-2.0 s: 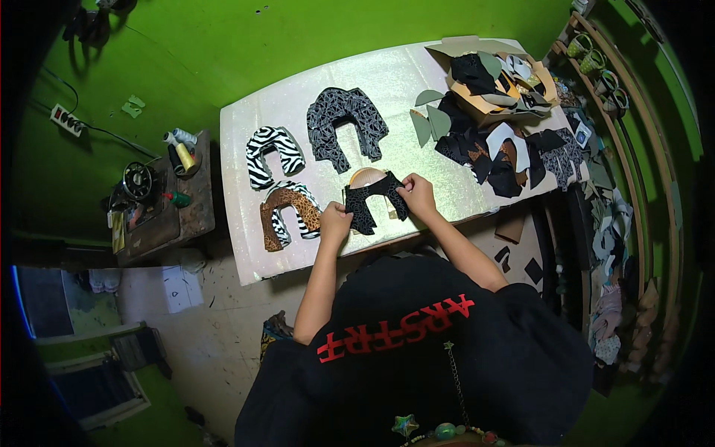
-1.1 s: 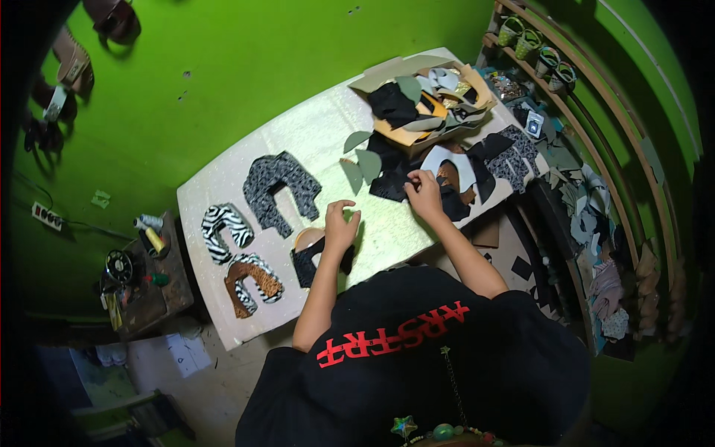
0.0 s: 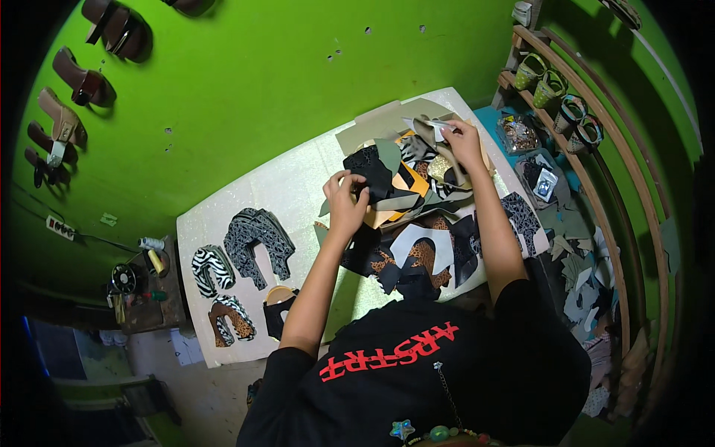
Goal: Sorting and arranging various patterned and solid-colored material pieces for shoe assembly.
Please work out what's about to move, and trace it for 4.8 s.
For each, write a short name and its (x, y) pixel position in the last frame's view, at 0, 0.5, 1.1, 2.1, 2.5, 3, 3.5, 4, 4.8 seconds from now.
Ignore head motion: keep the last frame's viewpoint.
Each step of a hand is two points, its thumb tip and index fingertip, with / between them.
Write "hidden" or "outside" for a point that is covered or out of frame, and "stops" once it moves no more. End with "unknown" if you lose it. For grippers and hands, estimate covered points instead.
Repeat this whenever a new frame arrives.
white half-moon piece: (440, 127) (419, 164) (359, 193) (327, 237) stops
tan half-moon piece: (429, 130) (395, 164) (443, 164) (393, 195) (374, 200) (357, 210) (374, 216) (351, 237) (320, 271)
zebra-print half-moon piece: hidden hidden hidden hidden hidden (437, 126) (399, 155) (355, 199) (310, 245)
tan half-moon piece with pale back: hidden hidden hidden hidden hidden (442, 121) (381, 163) (385, 178) (330, 232)
left hand: (366, 192)/(360, 182) (409, 175)/(396, 154) (360, 192)/(368, 175) (369, 201)/(370, 200) (367, 195)/(363, 194) (357, 186)/(358, 182) (375, 176)/(391, 180) (353, 208)/(364, 210) (319, 256)/(307, 247)
right hand: (440, 131)/(443, 129) (420, 161)/(418, 148) (405, 177)/(409, 172) (414, 196)/(413, 194) (417, 155)/(416, 143) (450, 121)/(450, 123) (398, 181)/(394, 177) (397, 186)/(394, 186) (334, 246)/(329, 233)

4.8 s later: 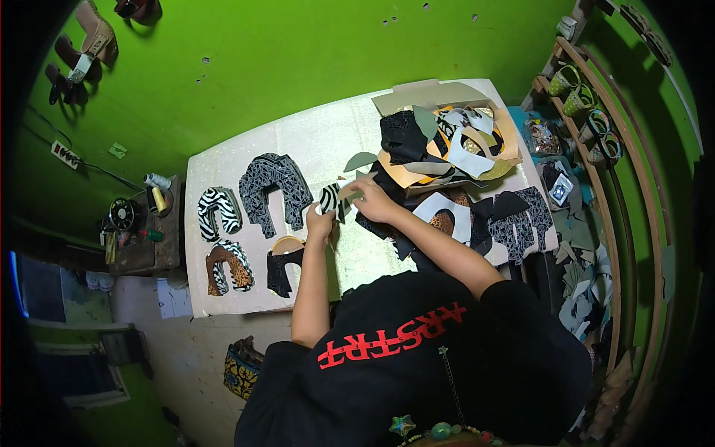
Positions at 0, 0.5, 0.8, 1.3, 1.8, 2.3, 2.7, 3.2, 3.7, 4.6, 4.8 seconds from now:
tan half-moon piece: (333, 228) (335, 214) (334, 208) (349, 223) (297, 246) (290, 250) (289, 250) (287, 250) stops
zebra-print half-moon piece: (330, 199) (329, 178) (335, 181) stops
tan half-moon piece with pale back: (353, 188) (358, 164) stops
left hand: (336, 213)/(324, 202) (333, 191)/(324, 183) (318, 190)/(319, 183) (335, 212)/(336, 208) (291, 248)/(289, 247) (282, 257)/(281, 253) (280, 256)/(279, 252) (279, 257)/(275, 248) (294, 257)/(281, 230) (300, 250)/(287, 227) (324, 238)/(315, 215)
right hand: (356, 202)/(352, 189) (368, 206)/(365, 187) (372, 207)/(371, 194) (358, 225)/(359, 220) (318, 242)/(322, 243) (307, 249)/(313, 247) (308, 250)/(314, 248) (309, 249)/(316, 246) (306, 258)/(301, 230) (311, 253)/(312, 229) (359, 229)/(361, 212)

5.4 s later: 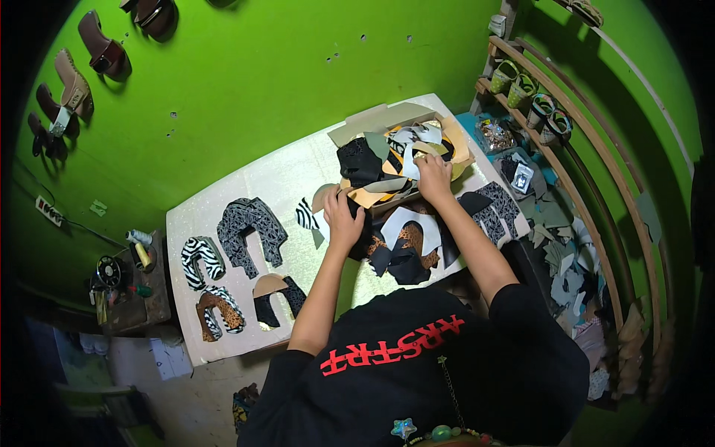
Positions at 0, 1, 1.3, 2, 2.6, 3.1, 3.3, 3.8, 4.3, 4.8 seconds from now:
white U-shaped piece: (411, 163) (381, 140) (409, 147) (407, 208) (300, 263) (265, 294) (272, 297) (264, 297) (216, 307) (214, 306)
left hand: (361, 211)/(348, 189) (363, 177)/(360, 168) (342, 191)/(338, 186) (343, 228)/(334, 227) (306, 262)/(308, 255) (265, 296)/(264, 289) (269, 314)/(264, 302) (258, 304)/(255, 300) (213, 319)/(210, 314) (211, 315)/(207, 311)
right hand: (424, 177)/(417, 164) (402, 136)/(383, 140) (419, 149)/(405, 156) (415, 212)/(403, 212) (323, 266)/(321, 248) (288, 293)/(284, 281) (292, 292)/(292, 279) (288, 295)/(291, 282) (232, 299)/(237, 292) (234, 296)/(238, 295)

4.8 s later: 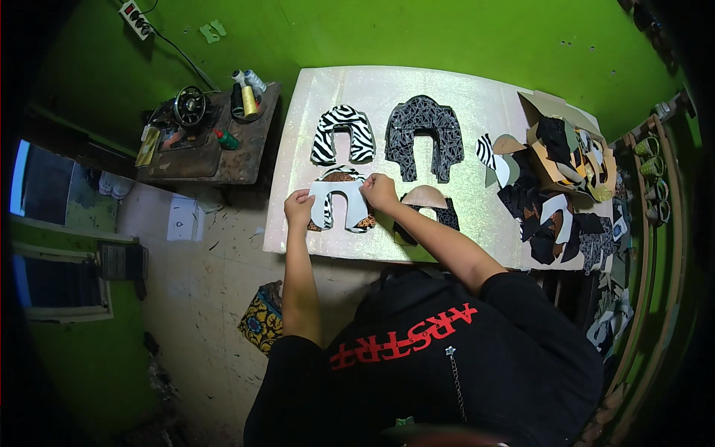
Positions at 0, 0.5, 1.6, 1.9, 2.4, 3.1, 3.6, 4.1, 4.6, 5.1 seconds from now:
white half-moon piece: (502, 169) (502, 169) (498, 166) (499, 167) (496, 160) (346, 179) (335, 182) (338, 183) (350, 184) (350, 184)
left hand: (314, 198)/(309, 193) (332, 201)/(310, 185) (475, 193)/(473, 177) (475, 195)/(472, 183) (459, 185)/(454, 175) (332, 189)/(329, 187) (322, 189)/(319, 187) (326, 192)/(320, 188) (327, 186)/(328, 181) (452, 175)/(457, 177)
right hand: (362, 189)/(366, 190) (359, 193)/(373, 186) (493, 181)/(505, 166) (499, 176)/(502, 175) (499, 163)/(501, 163) (362, 184)/(368, 179) (353, 188)/(360, 189) (354, 190)/(363, 189) (374, 196)/(376, 193) (493, 196)/(494, 195)

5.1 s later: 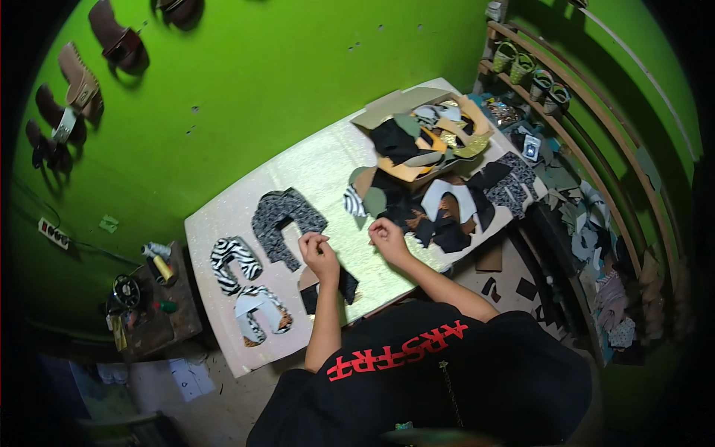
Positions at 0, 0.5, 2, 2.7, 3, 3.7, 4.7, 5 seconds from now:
gold glitter U-shaped piece: (471, 146) (471, 146) (425, 157) (420, 172) (420, 162) (439, 138) (450, 124) (454, 123)
orange U-shaped piece: (449, 127) (449, 127) (449, 127) (463, 114) (483, 112) (495, 100) (465, 96) (465, 96)
left hand: (322, 243)/(325, 242) (398, 206)/(399, 200) (420, 165)/(413, 159) (407, 169)/(405, 167) (407, 165)/(405, 165) (406, 142)/(407, 137) (420, 120)/(402, 113) (419, 154)/(412, 153)
right hand: (369, 233)/(370, 232) (466, 168)/(468, 159) (443, 156)/(441, 153) (477, 107)/(474, 106) (500, 108)/(502, 107) (482, 106)/(493, 99) (478, 137)/(477, 134) (475, 131)/(476, 127)

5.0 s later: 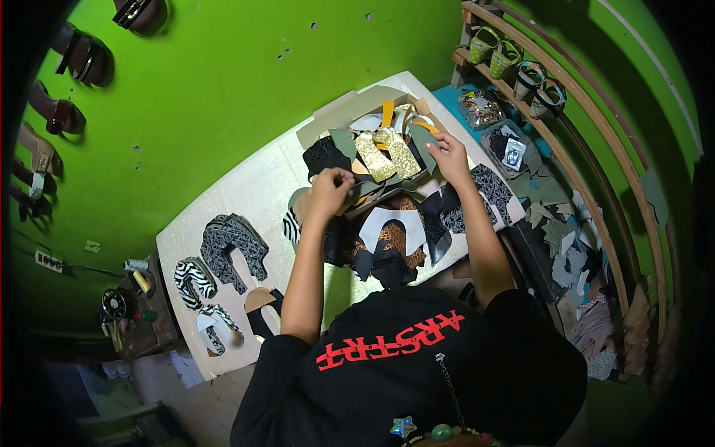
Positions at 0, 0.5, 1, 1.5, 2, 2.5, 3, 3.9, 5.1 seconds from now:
gold glitter U-shaped piece: (384, 150) (384, 150) (384, 150) (417, 141) (403, 142) stops
olive green half-moon piece: (422, 143) (359, 187) (315, 211) (287, 238) stops
olive green half-moon piece: (344, 142) (344, 142) (344, 142) (344, 142) (340, 141) (354, 124) (313, 161) (298, 201) (298, 201)
bunch of black fabric pieces: (323, 156) (323, 156) (323, 156) (323, 156) (323, 156) (321, 164) (330, 249) (379, 258) (379, 258)
light tan U-shaped piece: hidden hidden (337, 202) (337, 202) (337, 202) (337, 202) (342, 193) (349, 179) (384, 192)
left hand: (352, 180)/(347, 177) (347, 188)/(346, 187) (301, 214)/(303, 210) (290, 231)/(278, 229) (324, 188)/(305, 181) (324, 171)/(306, 162) (326, 238)/(317, 217) (332, 222)/(301, 211) (343, 186)/(336, 178)
right hand: (426, 145)/(428, 139) (365, 184)/(367, 177) (357, 176)/(353, 159) (380, 151)/(380, 139) (346, 155)/(351, 131) (352, 114)/(357, 108) (311, 163)/(304, 147) (357, 152)/(363, 145) (399, 186)/(407, 160)

